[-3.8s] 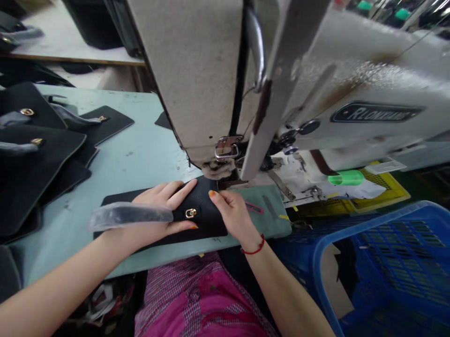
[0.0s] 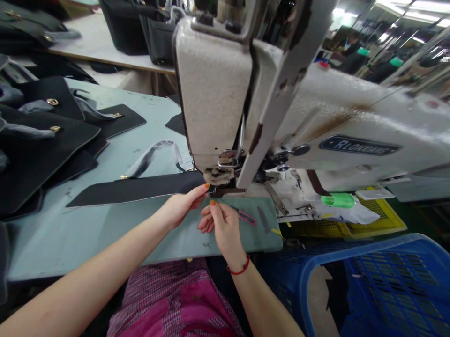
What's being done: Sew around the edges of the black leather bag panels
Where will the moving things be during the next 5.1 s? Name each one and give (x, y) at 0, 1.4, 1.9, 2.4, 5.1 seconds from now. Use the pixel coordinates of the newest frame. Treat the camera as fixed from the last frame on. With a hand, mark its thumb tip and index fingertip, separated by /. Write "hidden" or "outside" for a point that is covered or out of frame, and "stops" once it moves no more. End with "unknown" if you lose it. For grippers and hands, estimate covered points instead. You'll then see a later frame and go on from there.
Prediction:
black leather bag panel with wrapped handle: hidden (161, 230) (155, 242) (159, 254) (161, 265)
right hand: (212, 199)/(202, 215) (210, 224)/(209, 240) (205, 191)/(197, 206) (202, 194)/(203, 212) unknown

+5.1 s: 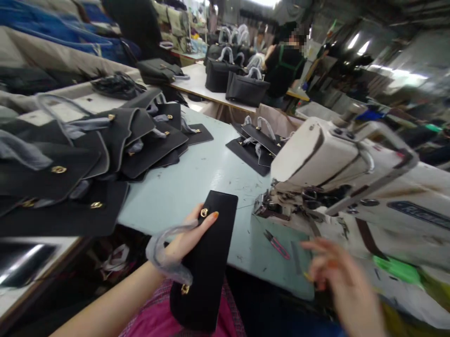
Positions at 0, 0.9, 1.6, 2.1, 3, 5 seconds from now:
black leather bag panel with wrapped handle: (205, 257) (238, 175) stops
black leather bag panel with wrapped handle: (70, 212) (106, 217) (201, 206) (202, 238) (203, 229) (211, 279)
left hand: (215, 216)/(215, 206) (103, 194)/(102, 199) (193, 212)/(194, 206) (179, 253)/(179, 240) (195, 264)/(190, 247) outside

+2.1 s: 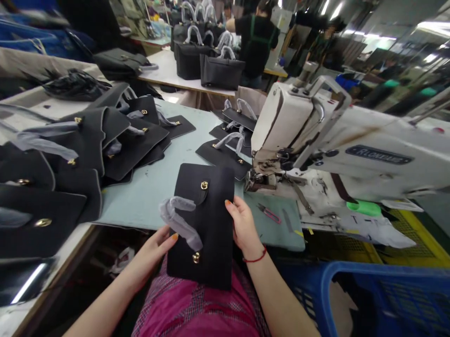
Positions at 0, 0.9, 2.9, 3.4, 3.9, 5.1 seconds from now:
black leather bag panel with wrapped handle: (202, 225) (212, 217) (241, 293) outside hidden (214, 256)
left hand: (179, 236)/(178, 227) (197, 243)/(191, 231) (205, 290)/(196, 301) unknown
right hand: (225, 203)/(222, 196) (229, 244)/(220, 238) (243, 281)/(251, 289) (288, 333)/(297, 334) (285, 241)/(256, 225) (236, 255)/(226, 246)

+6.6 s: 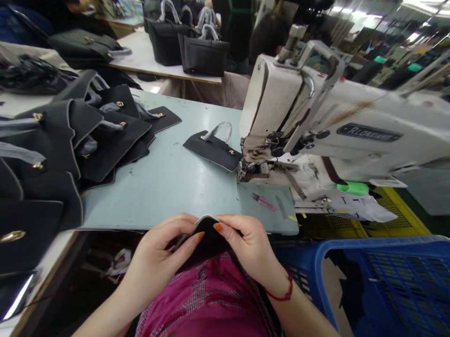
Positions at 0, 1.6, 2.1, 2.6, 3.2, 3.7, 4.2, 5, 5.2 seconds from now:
black leather bag panel with wrapped handle: (205, 239) (172, 237) (184, 204) (181, 219) (217, 172) (220, 173) (220, 171) (217, 171) (217, 170)
right hand: (215, 225)/(201, 223) (219, 222)/(214, 223) (232, 225)/(215, 221) (222, 234)/(213, 240) (239, 178)/(234, 193) (242, 171)/(233, 185) (242, 171)/(234, 184) (240, 174)/(233, 188) (239, 173)/(232, 188)

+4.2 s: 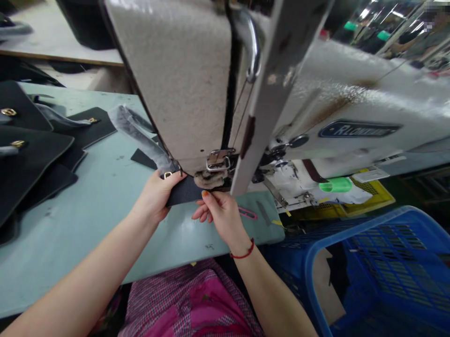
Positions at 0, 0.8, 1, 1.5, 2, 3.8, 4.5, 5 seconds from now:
black leather bag panel with wrapped handle: (143, 158) (143, 158) (143, 158) (143, 158) (143, 158) (143, 158) (163, 141) (154, 88)
black leather bag panel with wrapped handle: (183, 187) (178, 187) (178, 186) (174, 184) (169, 181) (162, 226) stops
pink thread snips: (247, 213) (247, 213) (247, 213) (247, 213) (247, 213) (243, 210) (194, 194) (242, 228)
right hand: (203, 189)/(198, 207) (201, 194)/(196, 214) (201, 193)/(195, 214) (199, 189)/(188, 208) (198, 187)/(187, 205) (248, 211)/(244, 209) (193, 201)/(198, 203) (239, 229)/(237, 222)

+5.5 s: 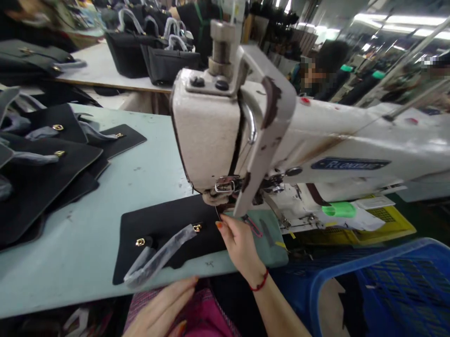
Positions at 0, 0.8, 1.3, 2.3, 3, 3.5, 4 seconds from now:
black leather bag panel with wrapped handle: (172, 239) (127, 251) (130, 241) (134, 233) (132, 231) (129, 232) (129, 225)
left hand: (170, 318)/(188, 288) (183, 240)/(191, 226) (182, 232)/(187, 216) (182, 219)/(184, 207) (178, 218)/(183, 207) (179, 221)/(183, 213) (180, 221)/(185, 211)
right hand: (220, 223)/(214, 225) (211, 219)/(219, 237) (210, 208)/(219, 226) (212, 236)/(208, 245) (211, 239)/(206, 245) (211, 238)/(207, 248) (209, 236)/(206, 251)

